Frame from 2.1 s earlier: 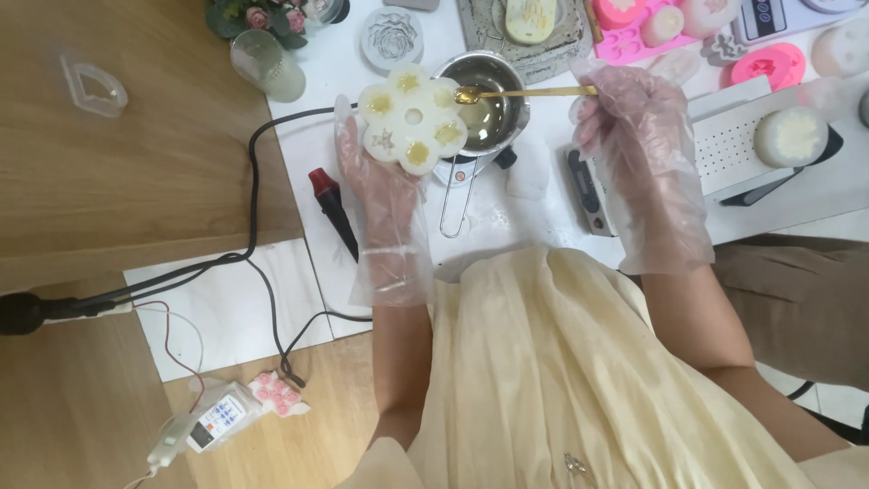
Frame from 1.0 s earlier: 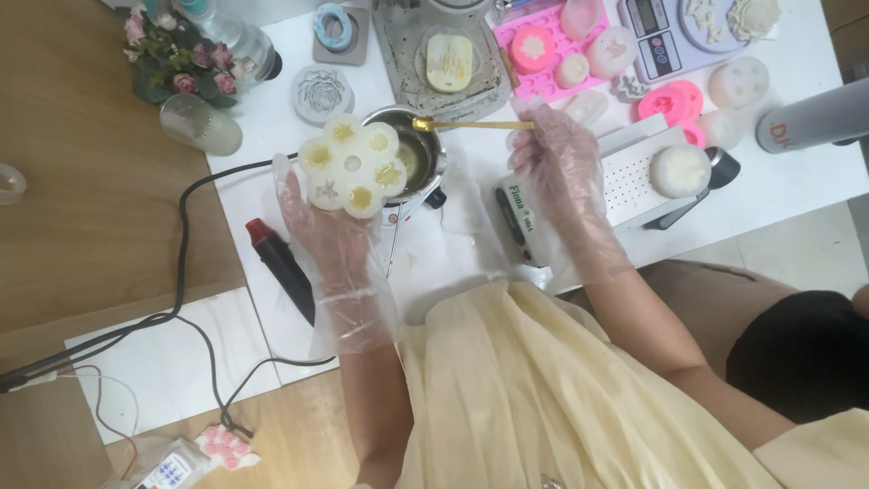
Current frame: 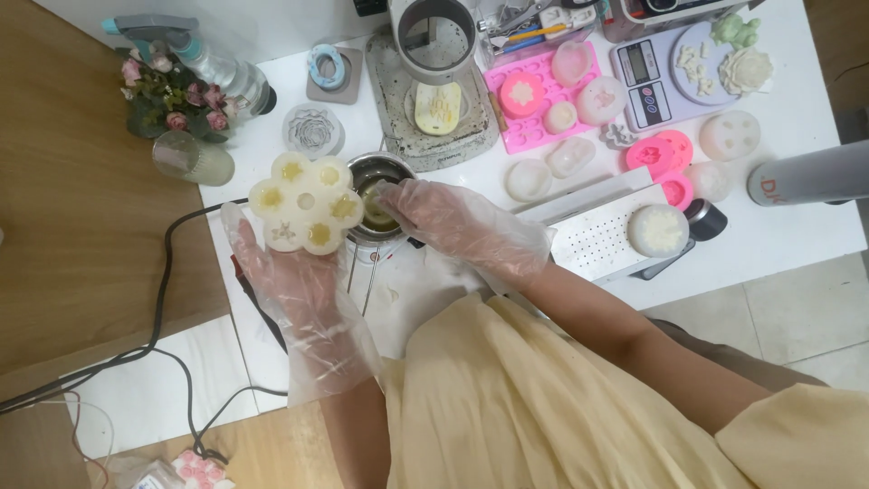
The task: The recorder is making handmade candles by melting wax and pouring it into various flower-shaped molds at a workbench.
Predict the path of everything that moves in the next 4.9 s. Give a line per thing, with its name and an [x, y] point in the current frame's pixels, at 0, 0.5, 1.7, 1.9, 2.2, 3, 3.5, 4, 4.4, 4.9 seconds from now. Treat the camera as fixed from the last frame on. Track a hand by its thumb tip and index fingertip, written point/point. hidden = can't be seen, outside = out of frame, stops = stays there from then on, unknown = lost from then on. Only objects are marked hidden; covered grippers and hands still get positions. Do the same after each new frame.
white flower-shaped silicone mold: [306, 201] [300, 191] [321, 196] [321, 197] [321, 194] [316, 185] [323, 182] [311, 208] [318, 205] [321, 199]
long gold spoon: [380, 202] [379, 198] [410, 179] [409, 181] [404, 194] [423, 173] [384, 193] [423, 182] [416, 187] [407, 193]
left hand: [246, 230]/[269, 195] [225, 207]/[268, 175] [245, 219]/[258, 183] [246, 222]/[265, 186] [239, 212]/[264, 177] [245, 196]/[278, 164] [253, 187]/[289, 157] [244, 223]/[258, 195] [258, 221]/[258, 195] [254, 218]/[271, 187]
right hand: [392, 206]/[394, 189] [381, 217]/[382, 203] [422, 172]/[417, 174] [430, 161]/[423, 175] [429, 168]/[418, 180] [477, 146]/[465, 157] [438, 178]/[432, 181] [456, 171]/[445, 182] [443, 177]/[434, 190] [455, 178]/[444, 186]

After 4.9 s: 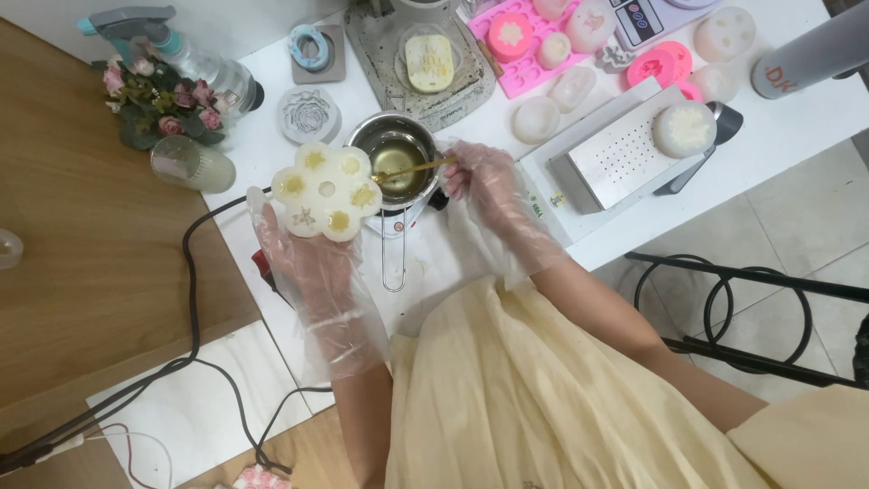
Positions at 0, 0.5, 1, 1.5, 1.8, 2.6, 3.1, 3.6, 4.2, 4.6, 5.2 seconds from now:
white flower-shaped silicone mold: [326, 189] [343, 174] [330, 166] [301, 176] [306, 174] [315, 164] [305, 173] [303, 176] [310, 169] stops
long gold spoon: [411, 170] [428, 145] [419, 142] [410, 156] [412, 156] [388, 154] [409, 140] [411, 151] [381, 152] [385, 142] [414, 146]
left hand: [261, 218]/[272, 185] [271, 193]/[289, 159] [260, 189]/[268, 154] [232, 202]/[244, 164] [247, 200]/[245, 170] [265, 187]/[250, 157] [238, 197]/[240, 163] [242, 203]/[247, 171] [254, 193]/[243, 160] [254, 195]/[256, 169] [251, 197]/[252, 166]
right hand: [458, 145]/[448, 156] [493, 121]/[476, 131] [490, 133]/[470, 137] [449, 136]/[440, 146] [453, 131]/[443, 142] [452, 137]/[440, 141] [444, 115]/[437, 127] [453, 120]/[444, 132] [435, 115]/[426, 131] [448, 116]/[437, 124] [451, 119]/[446, 131]

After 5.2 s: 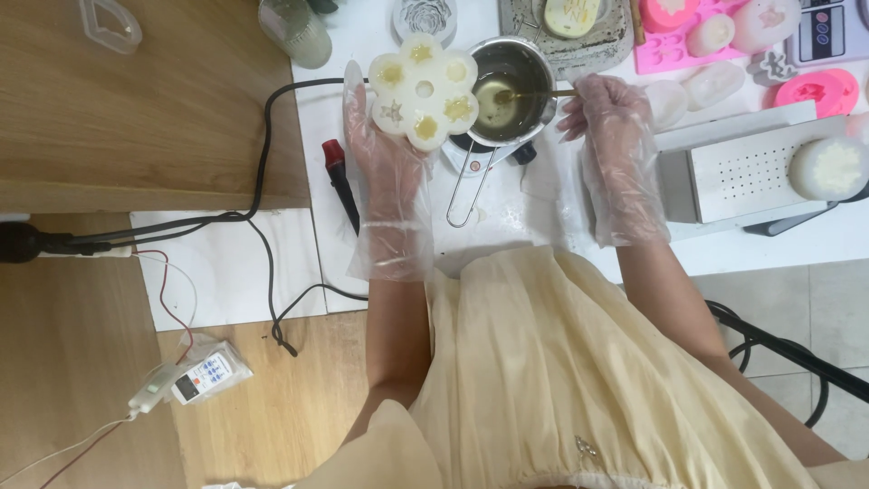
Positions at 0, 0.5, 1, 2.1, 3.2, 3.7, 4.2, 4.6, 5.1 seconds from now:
left hand: [363, 94]/[369, 63] [360, 97]/[359, 65] [382, 93]/[367, 62] [358, 94]/[363, 62] [372, 94]/[368, 63] [367, 96]/[365, 66] [357, 98]/[356, 64] [390, 91]/[364, 60] [384, 91]/[366, 61]
right hand: [591, 74]/[577, 87] [597, 77]/[580, 89] [616, 62]/[594, 76] [572, 74]/[558, 88] [625, 65]/[605, 75] [582, 61]/[568, 71] [611, 67]/[592, 80] [623, 57]/[601, 70] [622, 66]/[603, 74]

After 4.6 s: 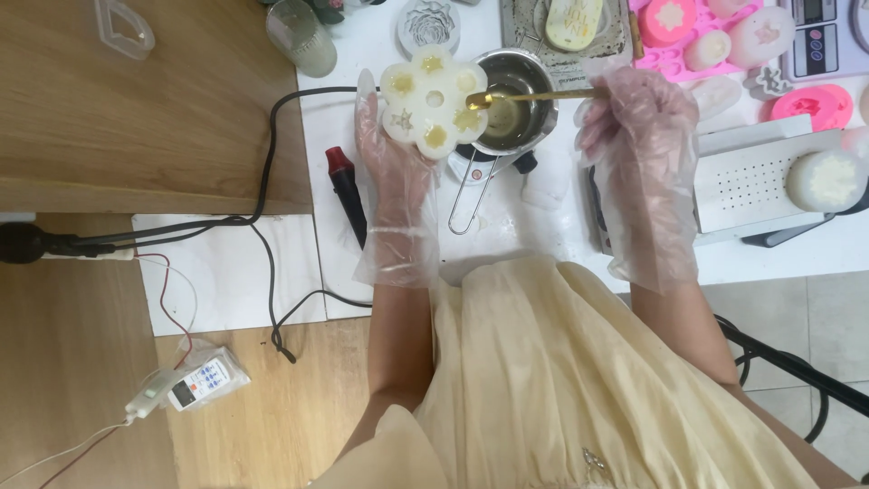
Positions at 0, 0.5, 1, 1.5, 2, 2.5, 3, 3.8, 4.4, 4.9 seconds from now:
left hand: [395, 103]/[370, 72] [389, 102]/[371, 73] [391, 104]/[366, 74] [380, 106]/[363, 74] [369, 98]/[395, 69] [367, 101]/[395, 70] [374, 103]/[369, 74] [383, 103]/[371, 73] [376, 98]/[397, 71] [379, 109]/[366, 77]
right hand: [623, 74]/[602, 86] [622, 83]/[604, 91] [582, 91]/[570, 101] [598, 97]/[582, 105] [622, 79]/[602, 91] [626, 84]/[605, 90] [586, 82]/[573, 94] [637, 69]/[615, 83] [631, 88]/[609, 95] [582, 91]/[569, 104]

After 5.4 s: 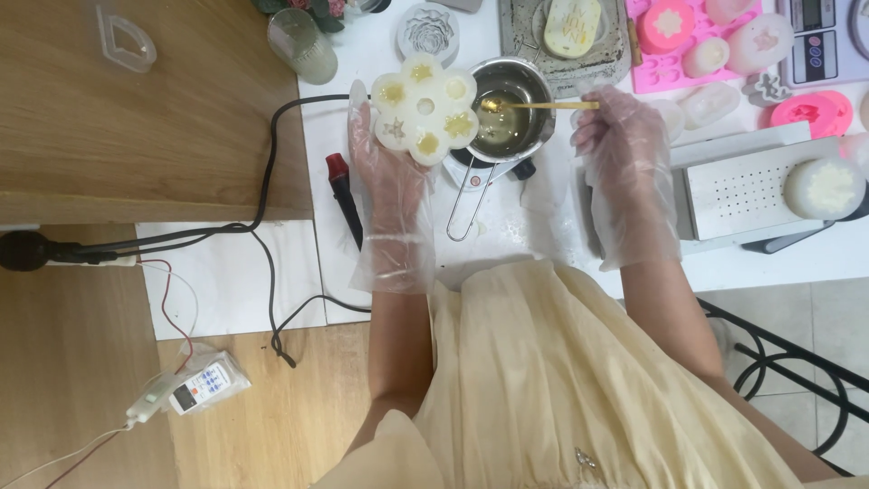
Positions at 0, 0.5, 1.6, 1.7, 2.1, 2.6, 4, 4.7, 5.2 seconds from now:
long gold spoon: [542, 105] [528, 112] [522, 131] [528, 127] [551, 94] [536, 104] [542, 101] [545, 100] [542, 116]
left hand: [374, 112]/[369, 81] [371, 103]/[397, 74] [359, 116]/[376, 88] [361, 115]/[375, 88] [366, 109]/[378, 78] [368, 108]/[392, 79] [371, 104]/[404, 77] [374, 105]/[397, 78] [366, 111]/[380, 81]
right hand: [604, 90]/[588, 100] [606, 93]/[586, 106] [576, 106]/[561, 116] [586, 104]/[570, 117] [635, 71]/[612, 88] [621, 94]/[600, 98] [626, 76]/[606, 90] [625, 94]/[609, 105] [588, 93]/[573, 111]

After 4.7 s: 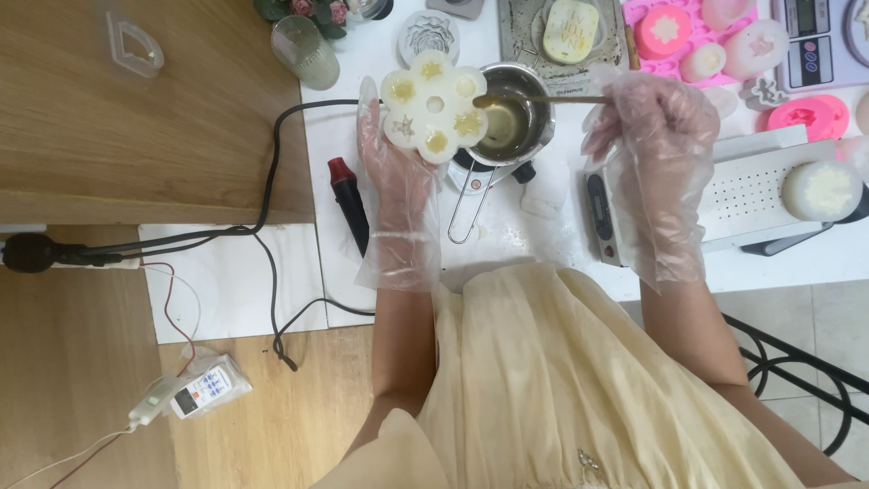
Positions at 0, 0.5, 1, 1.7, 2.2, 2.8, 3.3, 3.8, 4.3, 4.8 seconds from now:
white flower-shaped silicone mold: [434, 105] [429, 109] [423, 107] [443, 107] [463, 94] [484, 97] [463, 98] [466, 79] [506, 83] [555, 90]
long gold spoon: [543, 99] [540, 116] [554, 103] [537, 117] [604, 111] [542, 156] [524, 144] [514, 156] stops
left hand: [372, 104]/[396, 77] [364, 110]/[378, 80] [358, 106]/[386, 79] [376, 105]/[395, 75] [396, 94]/[404, 64] [414, 103]/[431, 72] [402, 114]/[409, 78] [386, 88]/[425, 58] [429, 59]/[481, 50] [472, 57]/[521, 35]
right hand: [623, 93]/[607, 104] [586, 93]/[572, 110] [623, 86]/[608, 99] [607, 120]/[592, 120] [675, 103]/[652, 108] [564, 143]/[558, 148] [540, 152]/[537, 149] [576, 151]/[597, 118] [636, 166]/[639, 147] [674, 120]/[645, 103]

